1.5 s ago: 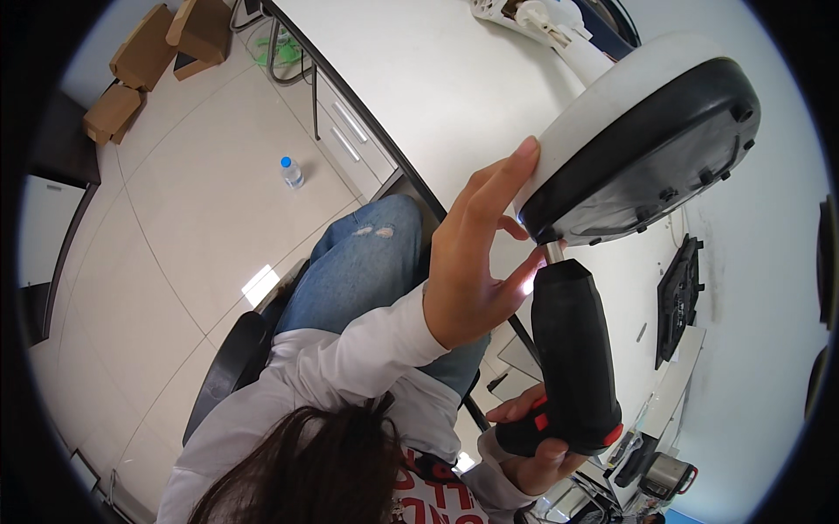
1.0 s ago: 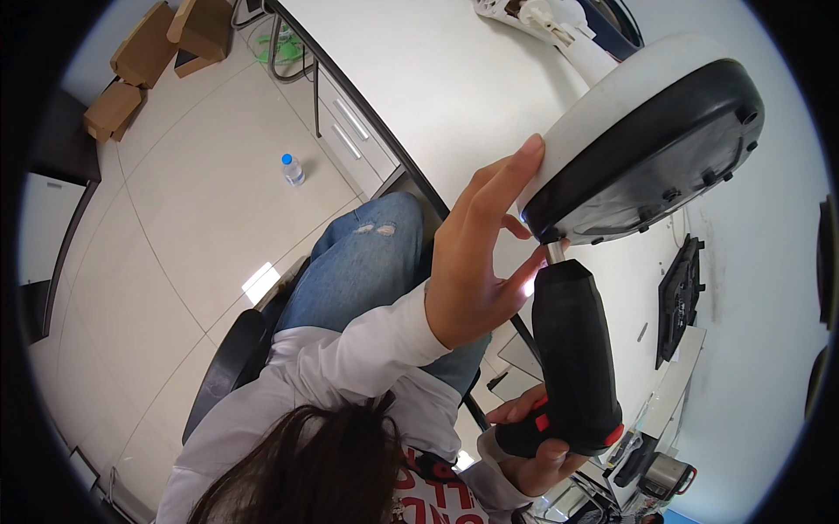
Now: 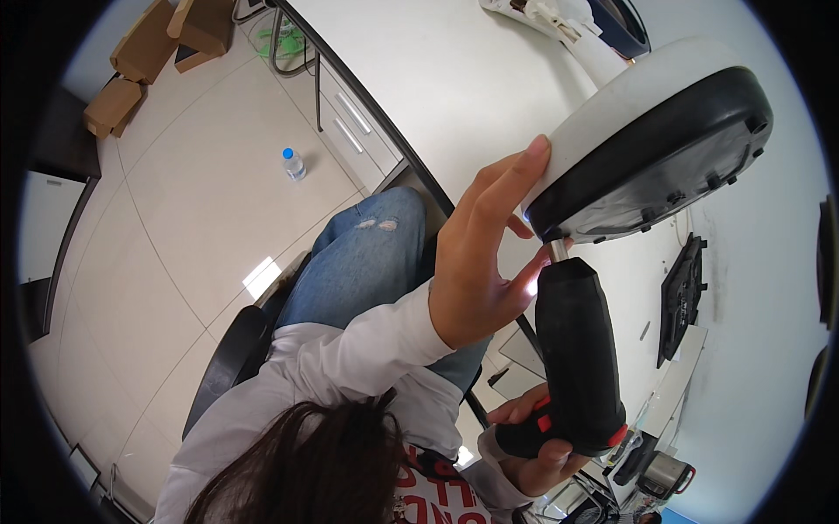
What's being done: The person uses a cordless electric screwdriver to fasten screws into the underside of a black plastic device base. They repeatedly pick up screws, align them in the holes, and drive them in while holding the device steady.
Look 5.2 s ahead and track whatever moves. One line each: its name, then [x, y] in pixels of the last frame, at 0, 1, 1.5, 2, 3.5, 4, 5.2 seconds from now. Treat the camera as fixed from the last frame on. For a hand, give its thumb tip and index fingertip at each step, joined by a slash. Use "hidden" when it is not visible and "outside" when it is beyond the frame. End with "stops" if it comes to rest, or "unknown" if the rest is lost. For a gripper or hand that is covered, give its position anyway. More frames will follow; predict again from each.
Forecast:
white fan base with black plastic underside: [650, 148] [648, 142] [681, 58] [693, 78] [666, 11] [681, 8] [679, 23]
black and red cordless screwdriver: [578, 364] [576, 368] [684, 348] [704, 325] [682, 286] stops
small silver screw: hidden hidden hidden hidden hidden [716, 213] [672, 164]
left hand: [566, 250]/[534, 148] [549, 237]/[528, 135] [601, 146]/outside [601, 177]/outside [636, 126]/outside [664, 123]/outside [657, 148]/[537, 1]
right hand: [557, 448]/[564, 369] [562, 450]/[531, 364] [656, 394]/[642, 311] [679, 354]/[672, 283] [664, 231]/[667, 229] [714, 219]/[732, 208] [667, 183]/[688, 177]

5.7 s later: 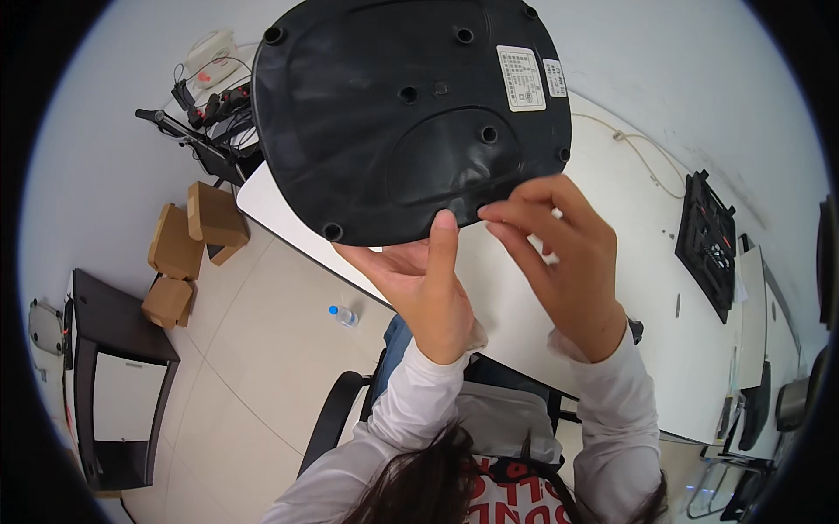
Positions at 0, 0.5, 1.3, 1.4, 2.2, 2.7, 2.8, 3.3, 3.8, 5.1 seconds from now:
white fan base with black plastic underside: [413, 105] [380, 110] [396, 122] [397, 122] [426, 152] [436, 160] [438, 162] [440, 164] [443, 164] [435, 159]
black and red cordless screwdriver: [634, 330] [634, 330] [601, 315] [595, 313] [587, 315] [590, 317] [590, 319] [587, 320] [589, 318] [583, 325]
left hand: [443, 217]/[342, 194] [393, 221]/[347, 199] [437, 231]/[356, 201] [439, 232]/[357, 203] [475, 262]/[401, 235] unknown
right hand: [499, 232]/[496, 209] [613, 341]/[629, 286] [610, 412]/[610, 336] [608, 409]/[606, 335] [591, 402]/[608, 338] [591, 403]/[605, 340] [591, 404]/[603, 342] [586, 406]/[602, 340] [590, 405]/[591, 349] [585, 409]/[594, 348]

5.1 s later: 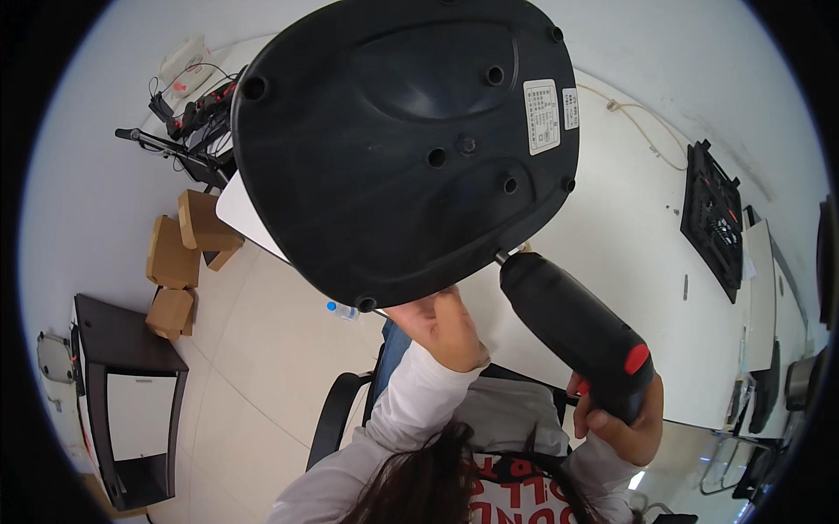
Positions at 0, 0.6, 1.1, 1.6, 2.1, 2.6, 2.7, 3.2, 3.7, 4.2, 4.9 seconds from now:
white fan base with black plastic underside: [408, 148] [387, 134] [374, 122] [340, 107] [326, 87] [349, 108] [356, 115] [357, 132] [364, 132] [341, 115] [359, 112]
black and red cordless screwdriver: [583, 330] [663, 283] [639, 305] [595, 273] [591, 263] stops
left hand: [446, 276]/[389, 248] [417, 275]/[355, 232] [396, 267]/[321, 209] [301, 275]/[309, 205] [376, 227]/[333, 192] [459, 271]/[418, 209] [466, 277]/[430, 214] [493, 277]/[470, 219] [501, 279]/[481, 219] [429, 288]/[387, 207] [448, 256]/[416, 201]
right hand: [587, 420]/[597, 350] [656, 353]/[638, 300] [625, 381]/[623, 316] [589, 319]/[610, 285] [648, 198]/[654, 184] [659, 162]/[663, 159] [660, 160]/[664, 158] [658, 158]/[659, 157] [659, 161]/[661, 159] [665, 105]/[665, 99] [541, 186]/[557, 163]

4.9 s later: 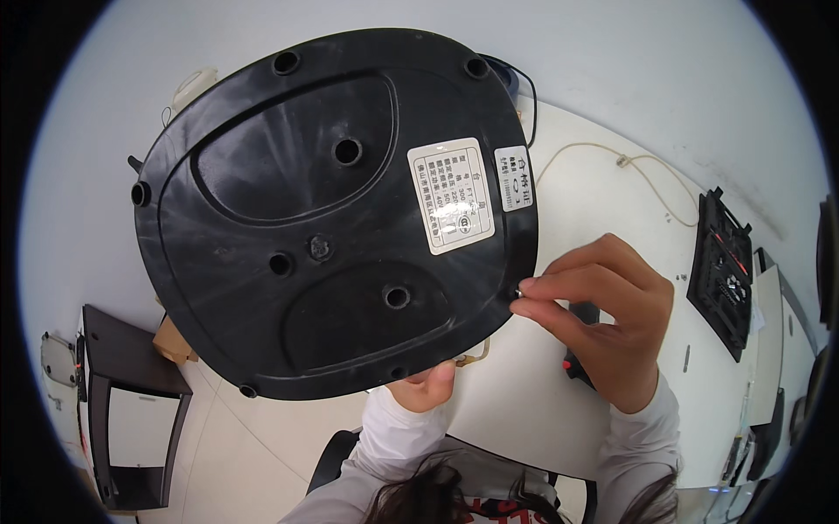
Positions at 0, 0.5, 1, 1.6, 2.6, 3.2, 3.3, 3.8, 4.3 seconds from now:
white fan base with black plastic underside: [337, 216] [331, 216] [331, 213] [335, 212] [338, 252] [345, 256] [346, 255] [355, 249] [353, 256]
black and red cordless screwdriver: [578, 354] [578, 354] [578, 354] [578, 354] [647, 376] [593, 411] [593, 410] [587, 418] [584, 422]
left hand: [424, 368]/[395, 311] [424, 361]/[399, 318] [428, 361]/[392, 308] [438, 368]/[381, 298] [440, 385]/[411, 337] [440, 389]/[417, 340] [440, 392]/[416, 341] [444, 376]/[418, 330] [434, 380]/[420, 333]
right hand: [521, 308]/[538, 290] [530, 307]/[536, 290] [526, 301]/[532, 292] [526, 299]/[546, 262] [626, 443]/[636, 389] [576, 490]/[610, 418] [575, 491]/[611, 419] [561, 506]/[596, 439] [563, 498]/[589, 440]

